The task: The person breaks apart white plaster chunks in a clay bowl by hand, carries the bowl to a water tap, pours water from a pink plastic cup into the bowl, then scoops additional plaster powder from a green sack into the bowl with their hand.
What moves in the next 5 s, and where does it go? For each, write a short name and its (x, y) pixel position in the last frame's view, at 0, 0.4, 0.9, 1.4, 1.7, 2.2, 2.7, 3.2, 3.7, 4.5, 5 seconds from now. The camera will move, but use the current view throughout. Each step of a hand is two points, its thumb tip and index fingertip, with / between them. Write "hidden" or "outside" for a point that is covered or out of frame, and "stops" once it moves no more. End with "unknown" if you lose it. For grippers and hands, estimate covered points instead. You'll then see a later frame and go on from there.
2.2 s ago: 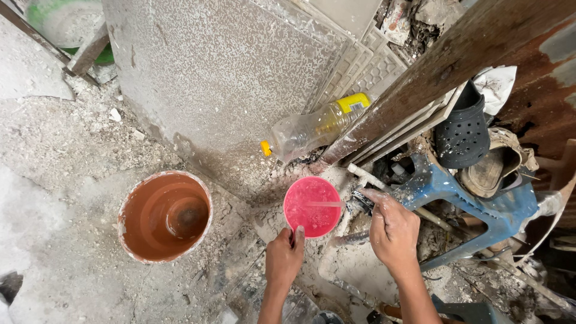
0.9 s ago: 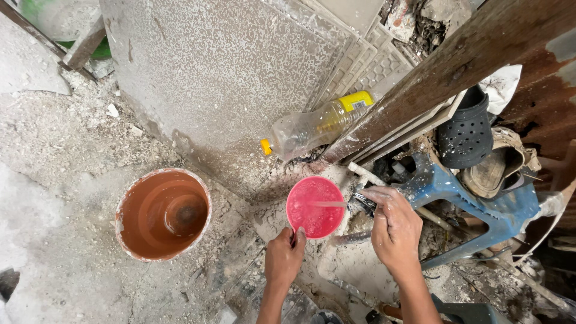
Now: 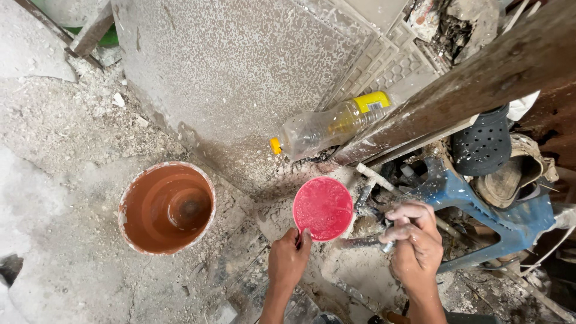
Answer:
pink plastic cup: (323, 209) (305, 207) (214, 216) (141, 252) (120, 265) (79, 259) (131, 224) (274, 205) (342, 212) (324, 208) (322, 207)
metal tap handle: (383, 221) (383, 221) (383, 221) (383, 221) (383, 221) (383, 221) (383, 221) (386, 214) (389, 208) (381, 208) (380, 209)
left hand: (307, 233)/(302, 246) (290, 233)/(284, 246) (209, 248)/(214, 260) (150, 282)/(149, 293) (134, 290)/(129, 302) (114, 279)/(108, 286) (157, 255)/(148, 253) (261, 233)/(254, 236) (328, 249)/(320, 250) (317, 242)/(309, 240) (313, 238)/(309, 242)
right hand: (398, 224)/(383, 236) (412, 230)/(400, 228) (268, 206)/(261, 209) (184, 224)/(185, 224) (188, 225)/(194, 220) (198, 236)/(201, 227) (242, 252)/(241, 235) (404, 241)/(405, 211) (378, 194)/(381, 181) (398, 209)/(385, 189) (400, 213)/(383, 195)

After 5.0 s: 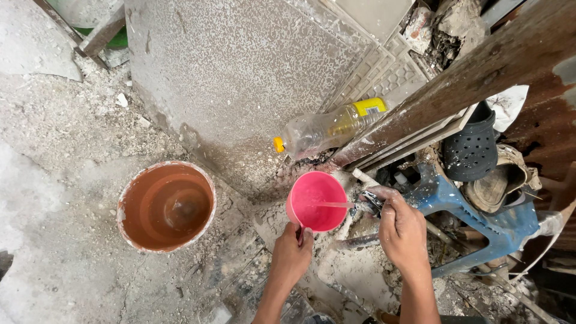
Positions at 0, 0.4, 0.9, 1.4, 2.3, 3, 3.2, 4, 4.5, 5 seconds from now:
pink plastic cup: (318, 202) (318, 202) (314, 203) (312, 205) (313, 207) (312, 206) (312, 207) (313, 211) stops
left hand: (308, 231)/(304, 236) (308, 232)/(304, 236) (304, 231)/(299, 237) (301, 230)/(299, 239) (300, 232)/(297, 239) (297, 230)/(293, 238) (297, 231)/(292, 241) (296, 233)/(293, 245) stops

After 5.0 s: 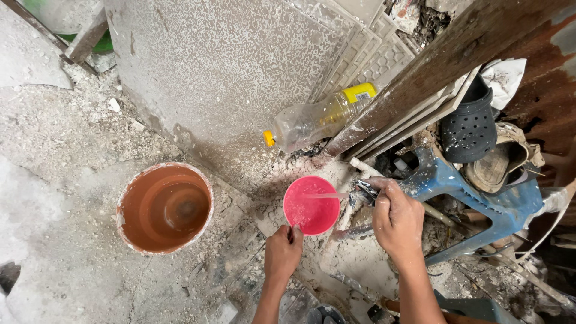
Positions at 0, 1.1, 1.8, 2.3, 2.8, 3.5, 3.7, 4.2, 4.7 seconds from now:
metal tap handle: (367, 191) (365, 187) (366, 188) (365, 185) (363, 185) (363, 185) (363, 186) (362, 186) (357, 185)
right hand: (386, 193)/(373, 181) (384, 190)/(372, 180) (386, 191)/(372, 179) (384, 189)/(370, 179) (383, 190)/(367, 175) (383, 191)/(367, 176) (384, 192)/(367, 176) (384, 192)/(366, 178) (385, 203)/(372, 216)

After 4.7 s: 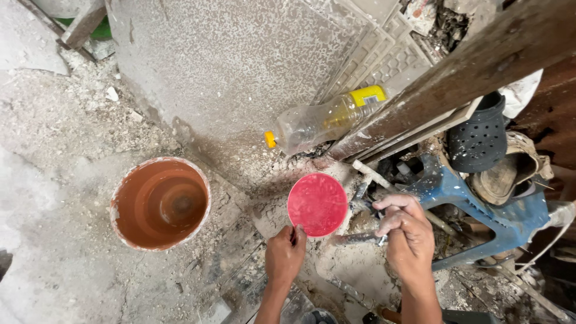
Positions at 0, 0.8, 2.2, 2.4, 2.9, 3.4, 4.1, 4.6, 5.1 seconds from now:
pink plastic cup: (318, 204) (182, 210) (137, 206) (177, 180) (333, 205) (320, 198) (314, 191) (311, 190) (309, 191)
metal tap handle: (376, 211) (376, 211) (376, 211) (375, 206) (371, 195) (365, 193) stops
left hand: (300, 228)/(299, 242) (186, 243)/(188, 254) (159, 236)/(150, 231) (199, 214)/(191, 215) (319, 238)/(310, 237) (311, 233)/(303, 236) (303, 224)/(300, 229) (299, 222)/(295, 228) (297, 222)/(293, 231)
right hand: (394, 219)/(380, 232) (223, 203)/(216, 205) (297, 227)/(286, 220) (399, 259)/(385, 251) (365, 194)/(370, 180) (368, 190)/(364, 177) (377, 197)/(365, 180) (381, 197)/(366, 179) (382, 196)/(367, 178)

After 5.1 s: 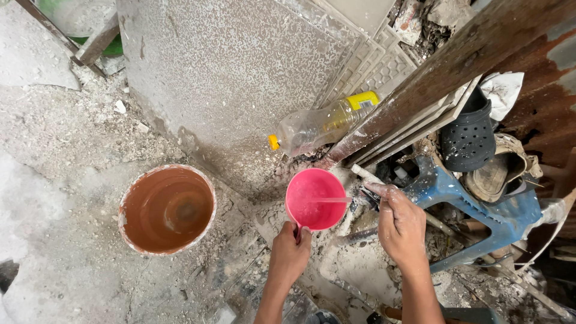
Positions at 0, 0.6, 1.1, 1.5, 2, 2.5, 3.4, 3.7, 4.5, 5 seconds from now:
pink plastic cup: (316, 199) (314, 200) (315, 202) (316, 203) (313, 203) (314, 202) (254, 198) (154, 211) (79, 199) (146, 127)
left hand: (305, 229)/(302, 238) (303, 228)/(299, 237) (304, 229)/(301, 238) (304, 230)/(300, 238) (301, 232)/(300, 240) (301, 228)/(299, 238) (246, 228)/(240, 241) (163, 240)/(158, 251) (107, 229)/(100, 233) (154, 176)/(151, 163)
right hand: (387, 200)/(373, 183) (386, 199)/(372, 182) (388, 201)/(370, 183) (389, 200)/(371, 184) (387, 200)/(366, 188) (392, 210)/(378, 220) (327, 249)/(314, 256) (237, 223)/(230, 225) (233, 199)/(227, 201) (287, 199)/(277, 198)

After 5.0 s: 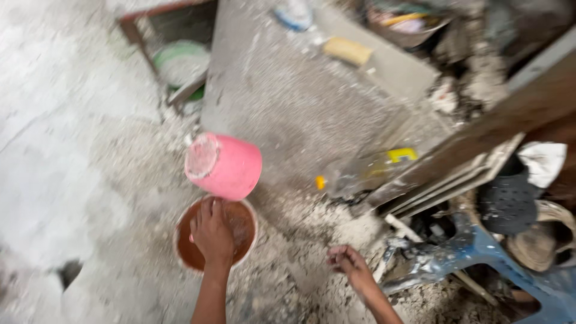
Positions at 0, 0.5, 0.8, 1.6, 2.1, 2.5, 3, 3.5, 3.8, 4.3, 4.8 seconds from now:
pink plastic cup: (223, 167) (434, 62) (447, 59) (429, 62) (418, 64) (418, 64) hidden hidden hidden hidden hidden
brown clay bowl: (219, 234) (219, 234) (219, 234) (204, 236) (179, 321) outside outside outside outside outside outside
left hand: (222, 207)/(222, 196) (387, 69)/(391, 62) (383, 76)/(407, 55) (178, 235)/(173, 239) outside unknown
right hand: (331, 244)/(322, 242) (349, 286)/(342, 277) (328, 273)/(318, 272) (213, 214)/(226, 211) (223, 253)/(233, 253) outside/(21, 214) outside outside outside outside outside

